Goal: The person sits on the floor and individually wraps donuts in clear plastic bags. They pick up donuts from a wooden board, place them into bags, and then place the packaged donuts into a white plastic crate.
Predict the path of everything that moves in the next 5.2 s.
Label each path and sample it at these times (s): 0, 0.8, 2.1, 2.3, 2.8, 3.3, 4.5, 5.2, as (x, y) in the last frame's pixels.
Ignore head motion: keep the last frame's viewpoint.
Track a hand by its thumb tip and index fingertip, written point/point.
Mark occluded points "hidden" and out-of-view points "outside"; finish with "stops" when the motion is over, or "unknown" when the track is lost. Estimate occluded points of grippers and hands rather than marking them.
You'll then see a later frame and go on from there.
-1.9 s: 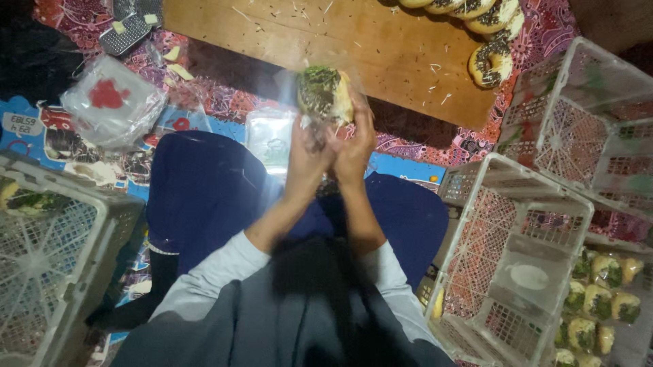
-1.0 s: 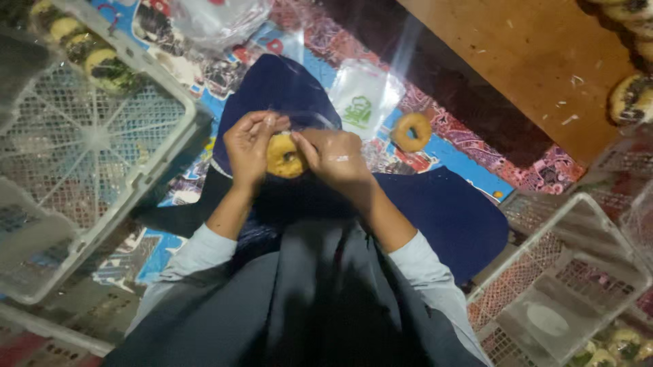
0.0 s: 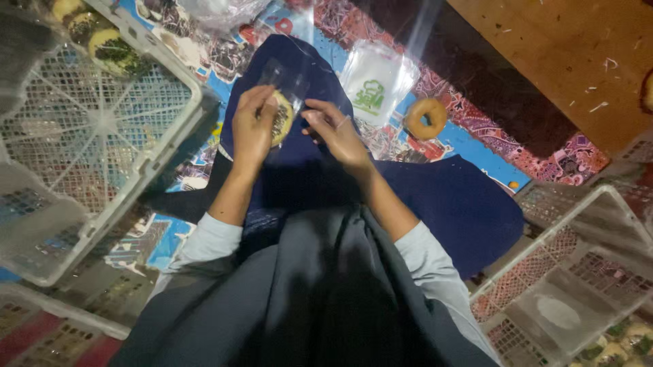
chocolate and cheese topped donut: (278, 117) (307, 121) (432, 122) stops
chocolate and cheese topped donut: (648, 92) (648, 92) (648, 92) (648, 92) (648, 92) (626, 77) (406, 58) (300, 140)
clear plastic bag with green logo: (283, 102) (307, 120) (432, 122) stops
clear plastic bag with green logo: (374, 85) (374, 85) (399, 74) (408, 70) (519, 72) (504, 28) (408, 70) (298, 131)
left hand: (269, 104)/(265, 87) (267, 115)/(270, 120) (405, 63)/(398, 14) (401, 40)/(404, 8) (516, 57)/(509, 39) outside (404, 113)/(415, 89) (290, 117)/(296, 111)
right hand: (313, 119)/(309, 106) (352, 100)/(340, 112) (410, 68)/(411, 65) (447, 70)/(474, 50) (496, 110)/(502, 94) (593, 98)/(645, 81) (402, 92)/(424, 52) (306, 113)/(299, 92)

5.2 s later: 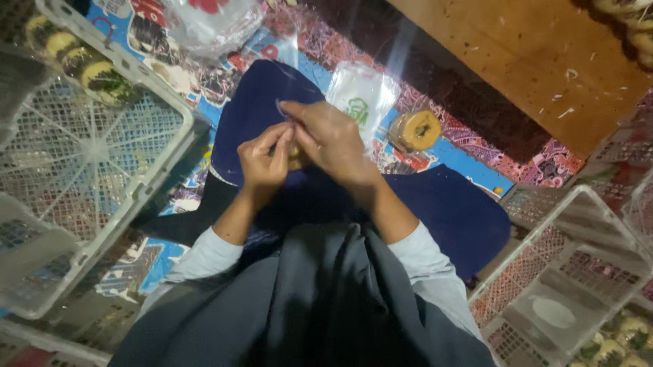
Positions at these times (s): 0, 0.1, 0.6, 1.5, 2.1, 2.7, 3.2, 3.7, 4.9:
yellow donut in clear wrapper: (404, 137) (404, 137) (404, 137) (404, 137) (404, 137) (404, 137) (418, 146) (431, 154) hidden
chocolate and cheese topped donut: (419, 129) (419, 129) (419, 129) (419, 129) (419, 129) (419, 129) (421, 137) (422, 145) hidden
chocolate and cheese topped donut: (296, 153) (304, 150) (297, 159) (293, 132) (285, 117) (331, 126) (418, 131) (407, 132) hidden
clear plastic bag with green logo: (418, 129) (418, 129) (418, 129) (418, 129) (418, 129) (418, 129) (420, 137) (422, 145) hidden
clear plastic bag with green logo: (294, 145) (306, 140) (299, 151) (292, 131) (283, 117) (326, 124) (415, 133) (404, 133) hidden
left hand: (286, 131)/(291, 125) (285, 131)/(292, 123) (274, 123)/(286, 121) (259, 112)/(266, 116) (245, 111)/(248, 119) (305, 133)/(302, 142) (416, 124)/(401, 119) (398, 129)/(407, 126) (366, 106)/(374, 100)
right hand: (301, 127)/(294, 107) (337, 109)/(334, 88) (312, 149)/(299, 136) (316, 116)/(318, 119) (319, 125)/(322, 128) (337, 119)/(343, 111) (427, 128)/(440, 126) (453, 142)/(448, 137) (471, 157)/(496, 140)

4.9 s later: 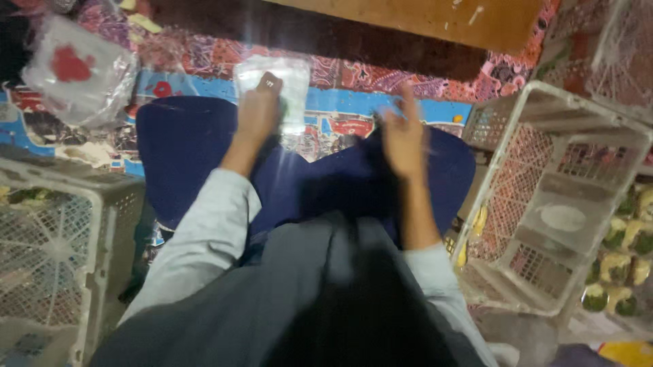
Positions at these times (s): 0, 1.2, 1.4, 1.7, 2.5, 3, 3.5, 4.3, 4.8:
chocolate and cheese topped donut: hidden outside outside outside (174, 155) (195, 151) (223, 162) (299, 104) (350, 98)
clear plastic bag with green logo: (276, 92) outside outside outside (184, 143) (204, 139) (225, 152) (299, 104) (351, 99)
clear plastic bag with green logo: hidden (247, 80) (247, 80) (247, 80) (247, 80) (247, 80) (247, 80) (247, 80) (275, 89)
left hand: (273, 99)/(278, 89) outside outside outside (128, 146)/(138, 136) (151, 160)/(156, 151) (153, 147)/(182, 139) (263, 104)/(256, 102) (282, 94)/(281, 82)
right hand: (388, 112)/(409, 82) outside outside outside (150, 144)/(165, 130) (183, 102)/(168, 86) (211, 127)/(189, 139) (301, 92)/(300, 85) (294, 78)/(302, 65)

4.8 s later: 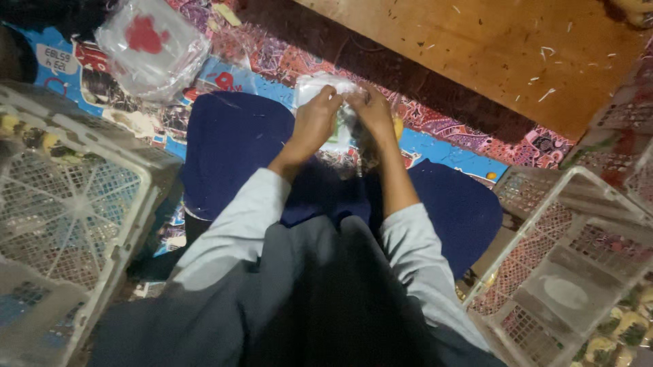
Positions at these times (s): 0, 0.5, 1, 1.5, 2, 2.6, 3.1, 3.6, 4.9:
chocolate and cheese topped donut: hidden hidden hidden outside outside (263, 41) (264, 104) (329, 141) (208, 202)
clear plastic bag with green logo: (335, 107) (316, 93) outside outside outside outside (239, 3) (257, 18) (211, 193)
left hand: (336, 111)/(339, 99) (321, 89)/(322, 71) outside outside outside outside (224, 3)/outside (237, 15)/(246, 5) (208, 172)/(217, 162)
right hand: (351, 97)/(360, 85) (329, 96)/(324, 76) outside outside (230, 37)/outside (281, 73)/(307, 23) (286, 129)/(299, 70) (339, 166)/(355, 105) (229, 191)/(221, 183)

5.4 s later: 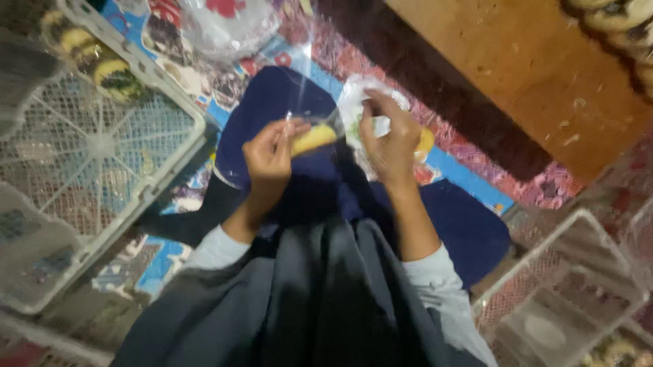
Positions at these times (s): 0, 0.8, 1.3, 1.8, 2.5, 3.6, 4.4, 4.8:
chocolate and cheese topped donut: (313, 139) (307, 136) (298, 98) (383, 115) (420, 116) stops
clear plastic bag with green logo: (312, 129) (308, 126) (298, 98) (381, 114) (420, 116) stops
clear plastic bag with green logo: (363, 105) (363, 105) (363, 105) (363, 105) (377, 90) outside outside (341, 27)
left hand: (291, 117)/(302, 114) (272, 110)/(289, 101) (276, 124)/(272, 136) (361, 104)/(358, 99) (391, 74)/(388, 38) outside (420, 5)/outside (352, 69)/(358, 46)
right hand: (360, 94)/(362, 74) (317, 144)/(310, 117) (348, 115)/(344, 127) (399, 114)/(397, 109) (396, 72)/(399, 67) outside outside (347, 48)/outside

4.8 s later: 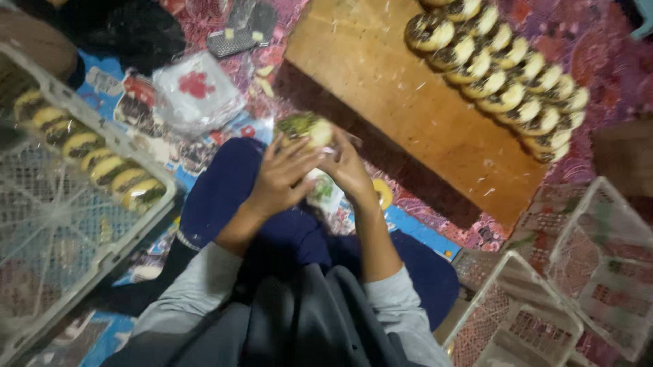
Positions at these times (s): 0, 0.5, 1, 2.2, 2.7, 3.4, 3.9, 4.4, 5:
chocolate and cheese topped donut: (374, 210) (374, 210) (374, 210) (374, 210) (384, 213) (401, 218) outside hidden hidden
chocolate and cheese topped donut: (381, 194) (381, 194) (381, 194) (381, 194) (392, 205) (413, 225) outside hidden hidden
chocolate and cheese topped donut: (305, 133) (246, 210) (249, 206) (296, 204) (390, 207) (421, 232) outside hidden hidden
clear plastic bag with green logo: (374, 210) (374, 210) (374, 210) (374, 210) (384, 213) (401, 218) outside hidden hidden
clear plastic bag with green logo: (381, 194) (381, 194) (381, 194) (381, 194) (392, 205) (413, 225) outside hidden hidden
clear plastic bag with green logo: (305, 137) (251, 200) (254, 194) (292, 201) (386, 208) (417, 230) outside hidden hidden
clear plastic bag with green logo: (324, 192) (324, 192) (324, 192) (324, 192) (324, 192) (324, 192) (341, 189) (351, 197) (363, 174)
left hand: (314, 176)/(318, 159) (237, 185)/(243, 179) (238, 195)/(245, 183) (280, 216)/(277, 222) (382, 200)/(370, 194) (380, 214)/(384, 205) (337, 185)/(339, 170) (348, 197)/(354, 192) (356, 154)/(355, 141)
right hand: (310, 157)/(319, 120) (252, 201)/(249, 193) (298, 192)/(297, 174) (331, 206)/(334, 198) (398, 212)/(401, 209) (425, 235)/(415, 222) outside (495, 338)/(509, 334) (392, 186)/(402, 172)

